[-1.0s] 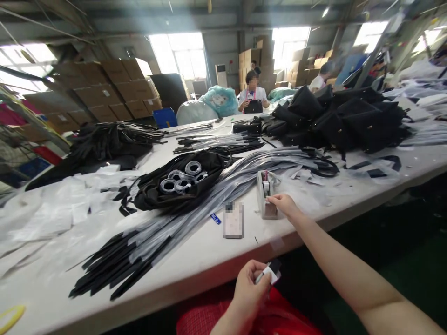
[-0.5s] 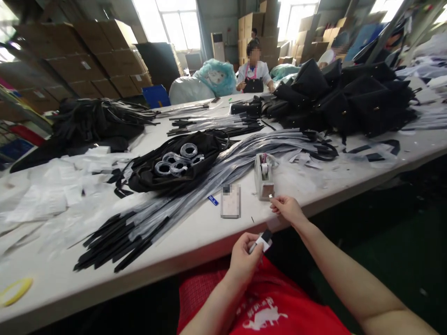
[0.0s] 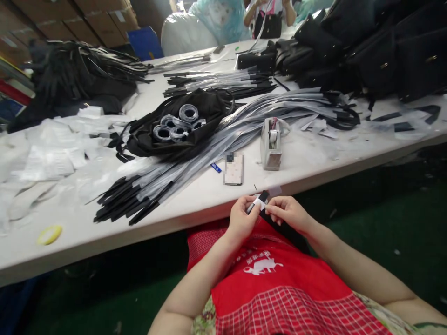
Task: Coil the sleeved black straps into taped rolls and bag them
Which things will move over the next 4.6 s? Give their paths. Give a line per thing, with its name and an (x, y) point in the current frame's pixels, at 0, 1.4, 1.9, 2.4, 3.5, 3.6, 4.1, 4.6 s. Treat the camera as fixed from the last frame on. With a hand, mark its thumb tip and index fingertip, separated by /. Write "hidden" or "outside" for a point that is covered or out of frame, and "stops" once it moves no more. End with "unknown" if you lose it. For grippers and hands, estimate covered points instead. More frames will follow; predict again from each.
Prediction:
coiled sleeved black strap with white band: (259, 202) (214, 158) (189, 116) stops
black strap in clear sleeve: hidden hidden hidden hidden (330, 204) (301, 215) (280, 225) (269, 209)
left hand: (262, 204)/(258, 203) (215, 154)/(215, 148) (196, 159)/(198, 158) (195, 160)/(190, 159) (266, 245)/(258, 263) (277, 247)/(267, 268) (253, 238)/(245, 254) (228, 162)/(234, 158)

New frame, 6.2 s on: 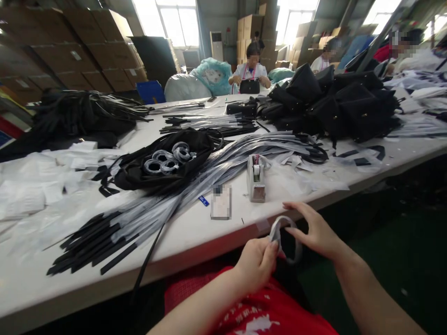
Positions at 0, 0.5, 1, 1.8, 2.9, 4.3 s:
black strap in clear sleeve: (285, 233) (271, 243) (266, 238) (252, 228) (257, 238) (268, 271)
left hand: (278, 243)/(285, 264) (276, 252)/(274, 249) (263, 224)/(278, 229) (240, 206)/(257, 228) (251, 214)/(264, 243) (273, 263)/(271, 271)
right hand: (287, 230)/(282, 215) (292, 259)/(288, 274) (262, 277)/(261, 289) (279, 239)/(275, 253) (268, 230)/(264, 242) (270, 284)/(266, 279)

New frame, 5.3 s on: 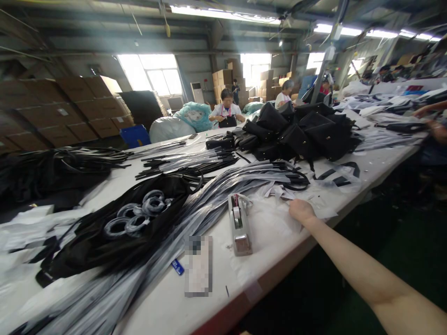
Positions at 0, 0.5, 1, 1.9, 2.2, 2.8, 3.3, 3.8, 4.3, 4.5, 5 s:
white paper strip: hidden (283, 206) (291, 198) outside outside outside outside outside outside outside outside

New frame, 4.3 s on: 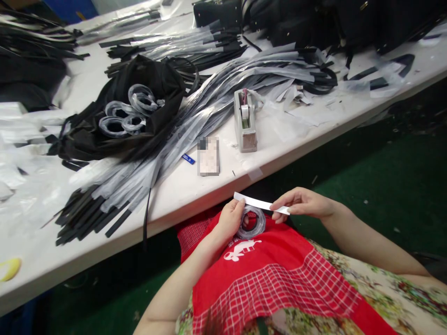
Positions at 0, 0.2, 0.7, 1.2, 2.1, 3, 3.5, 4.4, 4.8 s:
black strap in clear sleeve: (251, 221) (251, 221) (254, 223) (259, 227) (254, 226) (254, 224) (253, 225) (249, 229) (250, 225)
white paper strip: (261, 204) (261, 204) (265, 206) (272, 213) hidden (262, 216) (255, 229) (256, 231) (248, 216)
white paper strip: hidden hidden hidden (253, 192) (281, 129) hidden hidden hidden hidden
left hand: (245, 199)/(248, 210) (245, 199)/(247, 211) (251, 201)/(253, 213) (256, 204)/(259, 217) (245, 199)/(257, 208) (243, 194)/(260, 207) (245, 197)/(259, 208) stops
right hand: (288, 214)/(272, 209) (285, 208)/(272, 210) (269, 199)/(271, 208) (247, 174)/(251, 187) (287, 113)/(289, 126) (283, 247)/(279, 232) (286, 289)/(271, 261) (271, 229)/(254, 232) (260, 220)/(242, 218)

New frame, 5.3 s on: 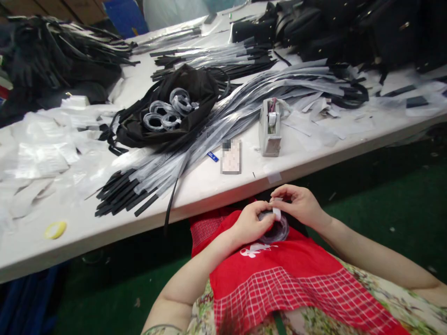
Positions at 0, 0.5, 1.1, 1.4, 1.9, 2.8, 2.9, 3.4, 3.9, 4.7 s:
black strap in clear sleeve: (275, 228) (277, 229) (281, 228) (283, 232) (272, 224) (266, 207) (265, 208) (258, 209) (246, 193) (242, 185)
white paper strip: (277, 214) (277, 211) (280, 211) (282, 217) (277, 220) (264, 202) (262, 200) (258, 201) (250, 193) (245, 185)
left hand: (275, 216)/(278, 217) (277, 213)/(277, 218) (280, 214)/(272, 209) (290, 229)/(280, 220) (281, 224)/(279, 217) (266, 196)/(263, 194) (263, 194)/(263, 194) (260, 193)/(259, 195) (252, 190)/(246, 187) (248, 184)/(244, 180)
right hand: (270, 204)/(271, 199) (272, 206)/(272, 211) (279, 212)/(280, 216) (282, 215)/(283, 219) (283, 224)/(270, 214) (286, 135)/(282, 139) (281, 129)/(278, 137) (276, 131)/(274, 138) (271, 135)/(272, 138) (252, 192)/(255, 197)

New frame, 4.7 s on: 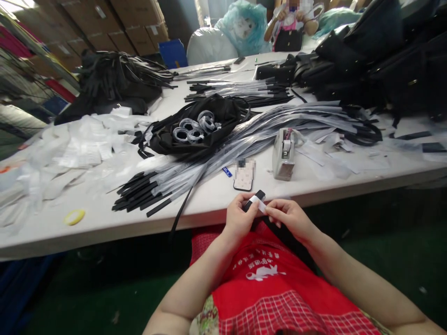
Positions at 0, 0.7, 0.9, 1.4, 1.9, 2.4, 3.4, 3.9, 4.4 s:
black strap in clear sleeve: (255, 202) (253, 203) (263, 212) (215, 217) (219, 260) (274, 256) (309, 246) (310, 247) (316, 246)
white paper strip: (258, 203) (253, 201) (265, 210) (211, 212) (221, 244) (276, 243) (313, 236) (315, 237) (320, 235)
blue lighter: (227, 171) (227, 171) (227, 171) (226, 172) (241, 201) (301, 234) hidden hidden (321, 248)
left hand: (261, 202)/(256, 198) (258, 202)/(254, 197) (267, 213)/(264, 199) (214, 211)/(216, 207) (228, 237)/(232, 237) (283, 235)/(280, 241) (322, 244)/(311, 235) (324, 245)/(313, 235) (332, 245)/(317, 235)
right hand: (265, 210)/(266, 216) (258, 211)/(255, 214) (253, 211)/(257, 214) (229, 175)/(232, 173) (238, 202)/(236, 209) (305, 238)/(293, 230) (315, 236)/(326, 257) (320, 235)/(329, 257) (325, 238)/(333, 258)

